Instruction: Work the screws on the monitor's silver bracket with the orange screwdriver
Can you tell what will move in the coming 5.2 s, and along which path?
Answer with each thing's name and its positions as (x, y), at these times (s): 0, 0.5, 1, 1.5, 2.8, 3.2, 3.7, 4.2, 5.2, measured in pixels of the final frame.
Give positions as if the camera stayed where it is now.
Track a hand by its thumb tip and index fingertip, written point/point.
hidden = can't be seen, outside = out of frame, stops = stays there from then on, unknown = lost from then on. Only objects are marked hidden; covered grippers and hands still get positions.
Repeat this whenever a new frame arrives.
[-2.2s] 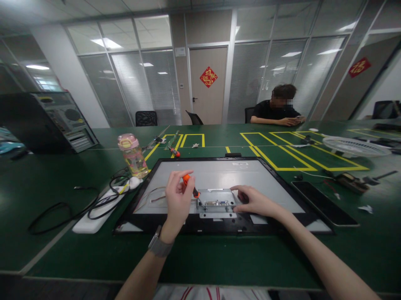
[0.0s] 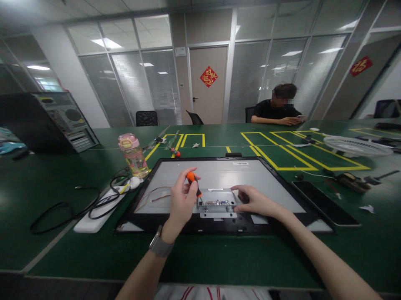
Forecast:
orange and black screwdriver: (197, 191) (198, 191) (199, 192) (185, 180) (173, 197) stops
silver metal bracket: (217, 203) (217, 203) (217, 203) (217, 203) (219, 196) (218, 196) (217, 194) (218, 200) (218, 203)
left hand: (196, 180)/(196, 170) (198, 180)/(195, 171) (201, 183)/(195, 173) (180, 183)/(179, 181) (203, 202)/(208, 185) (203, 201)/(207, 184) (203, 198)/(208, 182) (203, 206)/(206, 185) (201, 205)/(206, 188)
right hand: (235, 210)/(230, 192) (235, 209)/(230, 191) (234, 209)/(230, 192) (235, 209)/(230, 192) (233, 200)/(228, 184) (231, 200)/(228, 185) (231, 197)/(227, 184) (233, 205)/(230, 191) (234, 210)/(229, 192)

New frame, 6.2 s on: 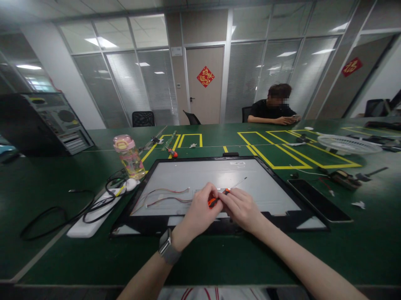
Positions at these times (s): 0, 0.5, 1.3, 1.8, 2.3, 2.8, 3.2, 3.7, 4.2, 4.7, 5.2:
orange and black screwdriver: (224, 193) (265, 171) (260, 172) (260, 172) (258, 172) (258, 172) (258, 172) (258, 173) (251, 172) (251, 176) (242, 184)
left hand: (217, 198)/(215, 197) (220, 207)/(223, 211) (201, 201)/(201, 201) (201, 208)/(205, 208) (204, 209)/(207, 214) (199, 199)/(203, 203) (203, 207)/(206, 213) (202, 208)/(203, 216) stops
right hand: (221, 202)/(212, 193) (264, 165)/(267, 171) (263, 164)/(265, 172) (262, 165)/(265, 173) (261, 165)/(264, 172) (262, 165)/(263, 172) (261, 165)/(263, 172) (260, 166)/(263, 172) (256, 168)/(256, 173) (257, 167)/(257, 174) (244, 175)/(245, 181)

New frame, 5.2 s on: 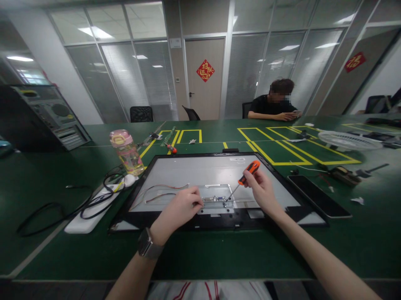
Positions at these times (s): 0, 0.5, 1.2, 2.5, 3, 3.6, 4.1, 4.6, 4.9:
orange and black screwdriver: (242, 180) (239, 184) (236, 185) (242, 187) (242, 188) (239, 186) (233, 184) (239, 187) (238, 187)
left hand: (200, 204)/(202, 210) (203, 201)/(204, 205) (203, 199)/(204, 205) (192, 193)/(192, 193) stops
right hand: (244, 172)/(245, 177) (240, 174)/(242, 180) (236, 178)/(235, 171) (246, 173)/(247, 170) (247, 173)/(252, 176) (250, 171)/(243, 166) (233, 170)/(231, 169) (239, 174)/(245, 173) (249, 171)/(241, 173)

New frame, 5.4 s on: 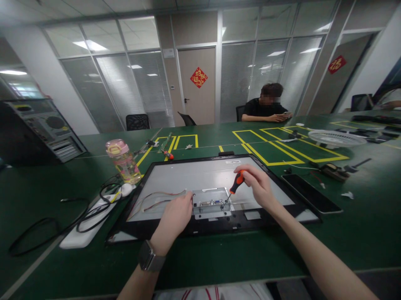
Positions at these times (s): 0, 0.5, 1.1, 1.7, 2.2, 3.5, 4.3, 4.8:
right hand: (241, 172)/(235, 175) (235, 174)/(238, 176) (239, 171)/(236, 176) (242, 171)/(235, 173) (236, 174)/(240, 176) (241, 170)/(234, 170) (240, 170)/(233, 172) (233, 176)/(233, 170)

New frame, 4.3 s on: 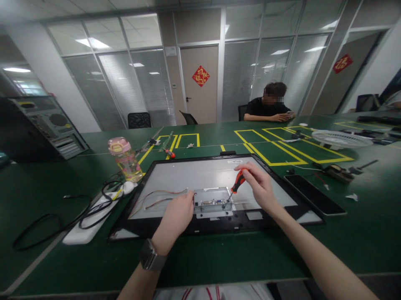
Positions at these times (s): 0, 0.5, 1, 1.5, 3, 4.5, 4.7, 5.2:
right hand: (243, 170)/(236, 172) (236, 175)/(235, 170) (240, 173)/(236, 173) (241, 171)/(234, 165) (248, 172)/(238, 173) (242, 172)/(237, 172) (244, 174)/(238, 170) (246, 174)/(236, 172)

